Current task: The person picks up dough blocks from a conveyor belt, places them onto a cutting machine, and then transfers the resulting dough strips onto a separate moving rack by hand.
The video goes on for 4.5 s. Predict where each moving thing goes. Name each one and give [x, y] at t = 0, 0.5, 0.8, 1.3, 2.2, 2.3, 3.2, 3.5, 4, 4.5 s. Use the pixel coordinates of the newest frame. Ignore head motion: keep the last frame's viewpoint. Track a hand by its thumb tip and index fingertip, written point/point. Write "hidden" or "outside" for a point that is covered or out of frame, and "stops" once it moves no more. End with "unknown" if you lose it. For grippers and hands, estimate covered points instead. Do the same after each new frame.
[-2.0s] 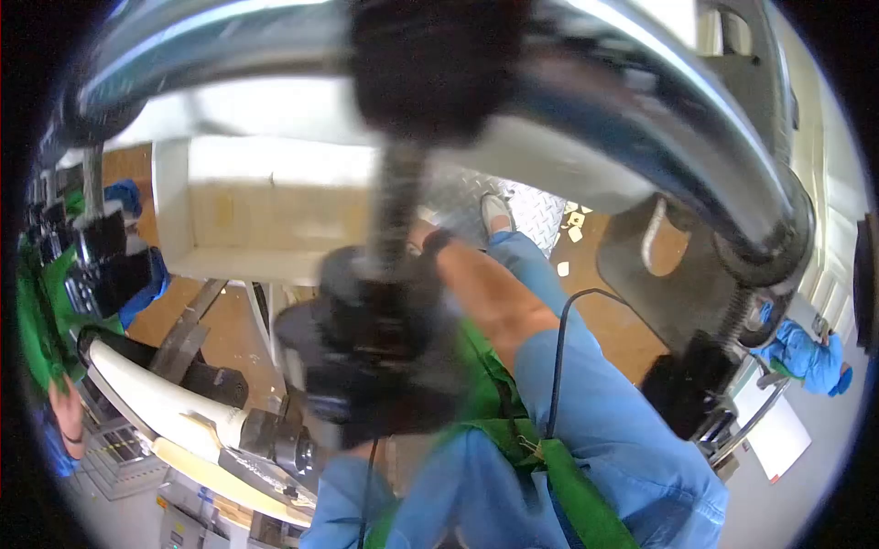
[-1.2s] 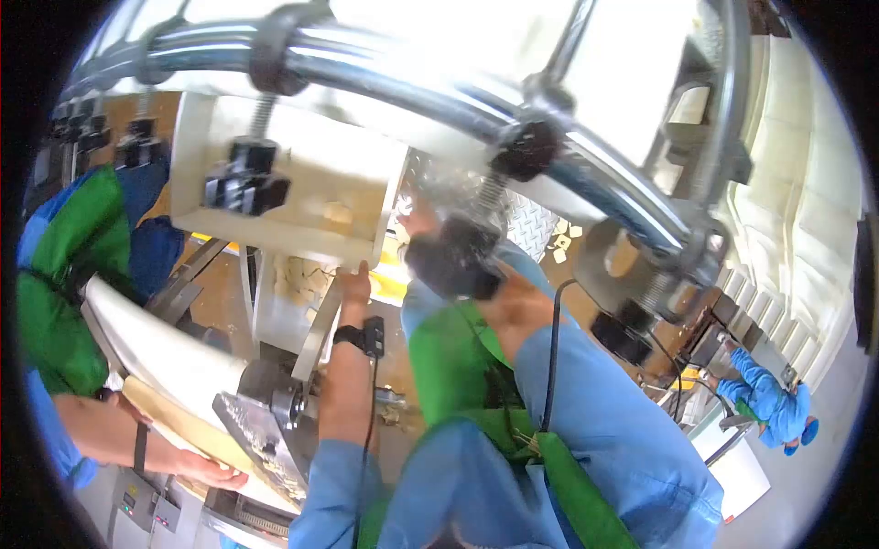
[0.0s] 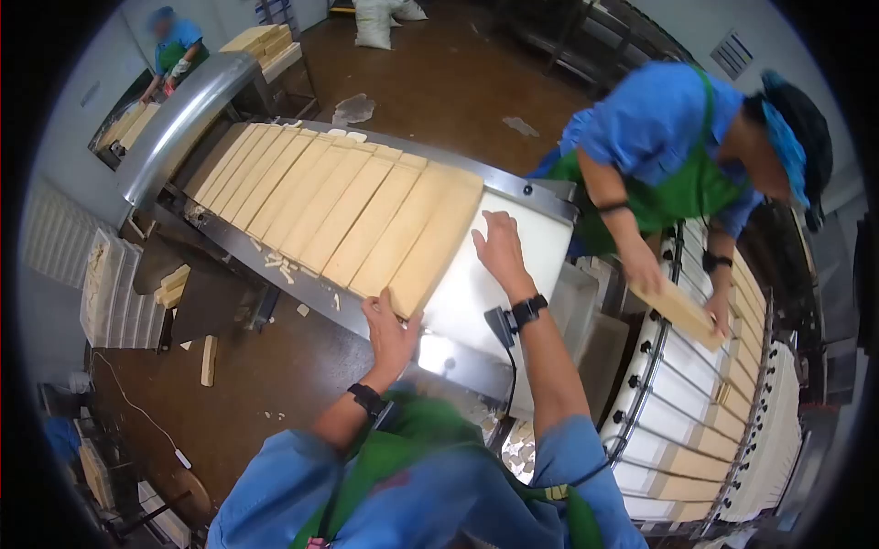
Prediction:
long beige dough strip: [437, 244] [435, 228] [501, 249] [600, 296] [713, 368] [715, 369] [744, 371] hidden hidden hidden
long beige dough strip: hidden hidden hidden hidden hidden hidden [427, 231] [427, 231] [417, 233] [475, 266]
left hand: [418, 316]/[385, 289] [429, 304]/[399, 273] [445, 310]/[424, 270] [499, 316]/[497, 279] [683, 367]/[701, 338] [685, 370]/[700, 338] [658, 339]/[671, 319] [479, 281]/[469, 259] [407, 291]/[376, 265] [435, 304]/[420, 259]
right hand: [474, 234]/[483, 214] [451, 189]/[462, 185] [504, 216]/[521, 215] [597, 276]/[622, 273] [718, 366]/[714, 378] [720, 375]/[717, 386] [702, 346]/[706, 333] [557, 261]/[553, 244] [436, 178]/[451, 173] [516, 247]/[531, 244]

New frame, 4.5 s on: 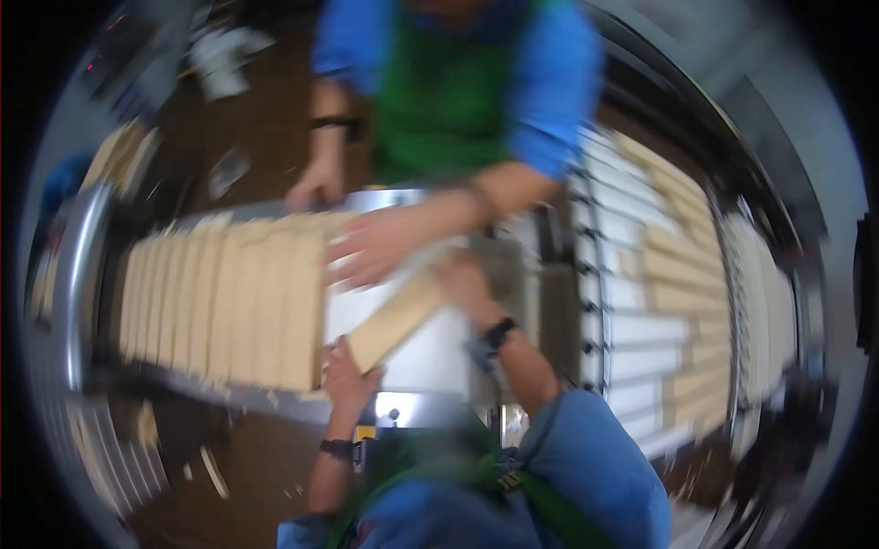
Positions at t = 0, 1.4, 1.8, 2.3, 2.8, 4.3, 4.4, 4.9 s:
long beige dough strip: [398, 318] [706, 331] hidden hidden hidden hidden hidden hidden
long beige dough strip: hidden [306, 308] [306, 308] [294, 312] [352, 311] [692, 365] [700, 361] hidden
left hand: [378, 372]/[343, 337] [631, 330]/[639, 302] [412, 341]/[403, 325] [308, 373]/[272, 363] [339, 372]/[305, 343] [632, 367]/[645, 346] [620, 369]/[632, 349] [283, 382]/[252, 382]
right hand: [433, 271]/[447, 260] [678, 335]/[696, 323] [484, 298]/[475, 274] [293, 240]/[301, 224] [385, 243]/[402, 243] [642, 362]/[665, 348] [651, 356]/[675, 343] [329, 313]/[322, 288]

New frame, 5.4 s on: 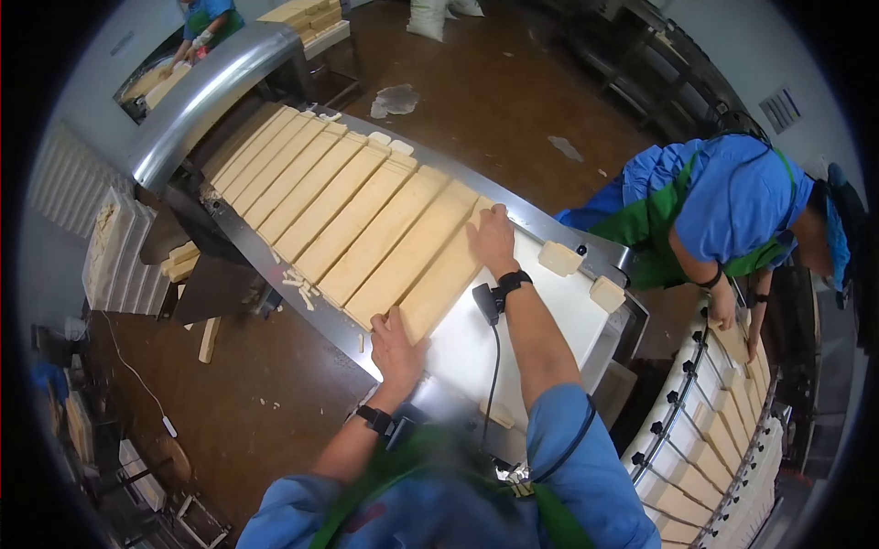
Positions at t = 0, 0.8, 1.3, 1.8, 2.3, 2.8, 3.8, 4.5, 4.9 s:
long beige dough strip: [442, 281] [597, 424] outside outside outside outside hidden hidden hidden
long beige dough strip: hidden hidden hidden hidden hidden [560, 418] [421, 257] [567, 382] [670, 536]
left hand: [427, 342]/[395, 310] [522, 410]/[542, 377] outside outside outside [586, 479]/[603, 469] [407, 328]/[373, 295] [452, 365]/[460, 320] [604, 497]/[639, 481]
right hand: [469, 228]/[483, 214] [619, 423]/[636, 425] outside outside outside outside [457, 207]/[472, 199] [567, 354]/[582, 359] [673, 527]/[672, 528]

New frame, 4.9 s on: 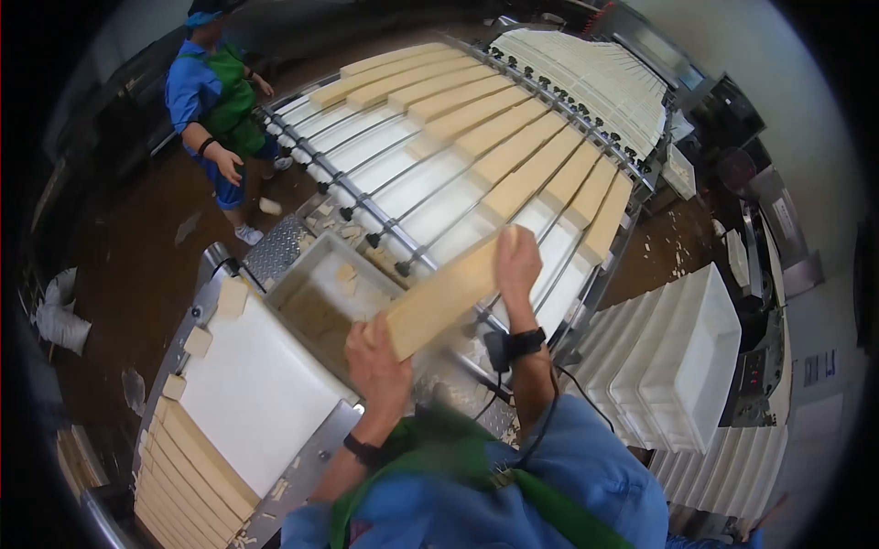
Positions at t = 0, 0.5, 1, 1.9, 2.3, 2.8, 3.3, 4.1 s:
long beige dough strip: [444, 296] [531, 233] [552, 209] hidden hidden hidden hidden hidden
long beige dough strip: [209, 457] [209, 457] [209, 457] [222, 436] [232, 430] [281, 405] [492, 315] [555, 251]
left hand: [401, 350]/[378, 312] [517, 271]/[494, 239] [481, 277]/[479, 239] [247, 496]/[227, 510] [246, 486]/[225, 502] [266, 462]/[233, 455] [451, 370]/[429, 331] [536, 290]/[513, 277]
right hand: [505, 230]/[513, 226] [534, 205]/[548, 194] [493, 277]/[495, 242] [177, 423]/[161, 409] [172, 418]/[168, 402] [251, 374]/[261, 352] [564, 268]/[574, 260] [531, 288]/[541, 254]

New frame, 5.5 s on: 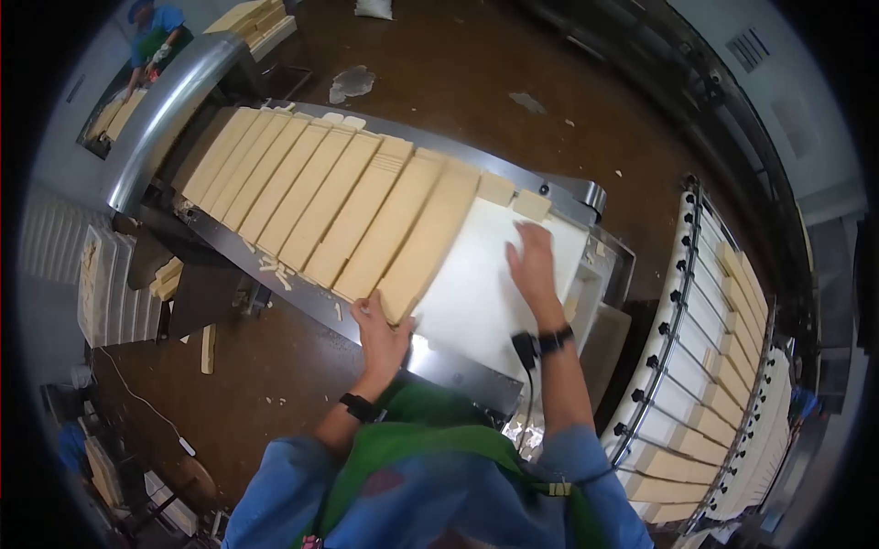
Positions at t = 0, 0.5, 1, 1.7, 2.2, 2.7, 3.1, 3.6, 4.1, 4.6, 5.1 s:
long beige dough strip: [430, 244] [430, 249] [492, 290] [688, 368] [707, 384] [707, 388] [707, 388] [707, 388] [707, 388] [707, 388] hidden
long beige dough strip: [391, 226] [391, 226] [391, 226] [391, 226] [391, 226] [391, 226] [423, 256] [437, 257] [479, 285] [587, 337] [668, 399]
left hand: [408, 319]/[374, 291] [415, 309]/[383, 277] [454, 326]/[438, 280] [681, 379]/[697, 346] [684, 367]/[700, 344] [551, 326]/[555, 295] [416, 319]/[379, 292] [421, 317]/[387, 285] [449, 329]/[429, 285] [569, 357]/[588, 324] [675, 413]/[692, 388]
right hand: [508, 246]/[517, 224] [450, 186]/[462, 182] [547, 268]/[565, 268] [708, 370]/[709, 377] [677, 362]/[697, 359] [622, 291]/[639, 272] [454, 188]/[465, 174] [466, 187]/[484, 172] [536, 244]/[555, 240] [665, 354]/[676, 354] [700, 409]/[705, 418]

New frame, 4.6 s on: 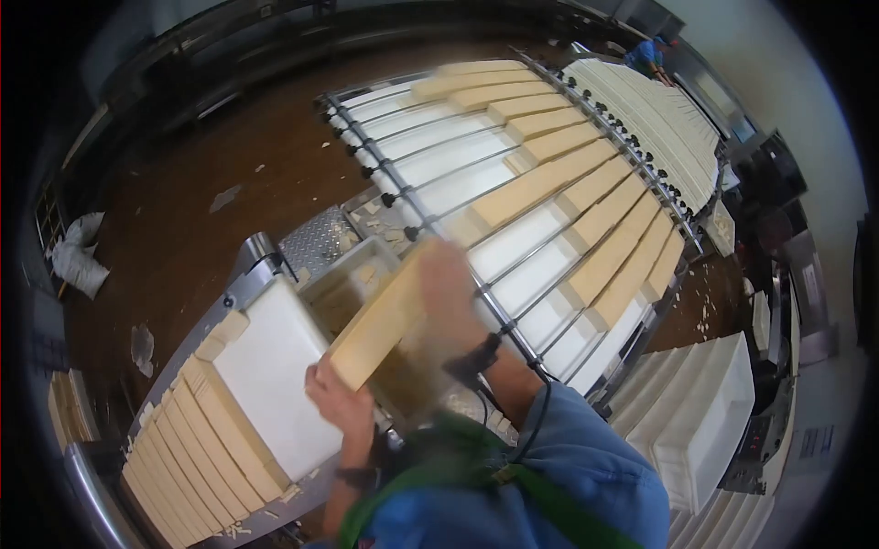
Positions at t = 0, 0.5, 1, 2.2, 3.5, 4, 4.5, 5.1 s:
long beige dough strip: [380, 318] [515, 239] [540, 224] hidden hidden hidden hidden hidden
long beige dough strip: [240, 428] [240, 428] [240, 428] [269, 404] [465, 177] [490, 161] [495, 159] hidden
left hand: [359, 376]/[324, 353] [511, 261]/[493, 227] [475, 268]/[464, 232] [286, 453]/[256, 464] [440, 206]/[429, 170] [466, 188]/[443, 156] [418, 199]/[406, 172] [282, 481]/[256, 495]
right hand: [421, 258]/[431, 241] [545, 207]/[562, 203] [491, 258]/[502, 225] [229, 358]/[232, 340] [482, 150]/[499, 155] [508, 145]/[524, 136] [431, 179]/[430, 155] [204, 388]/[195, 371]

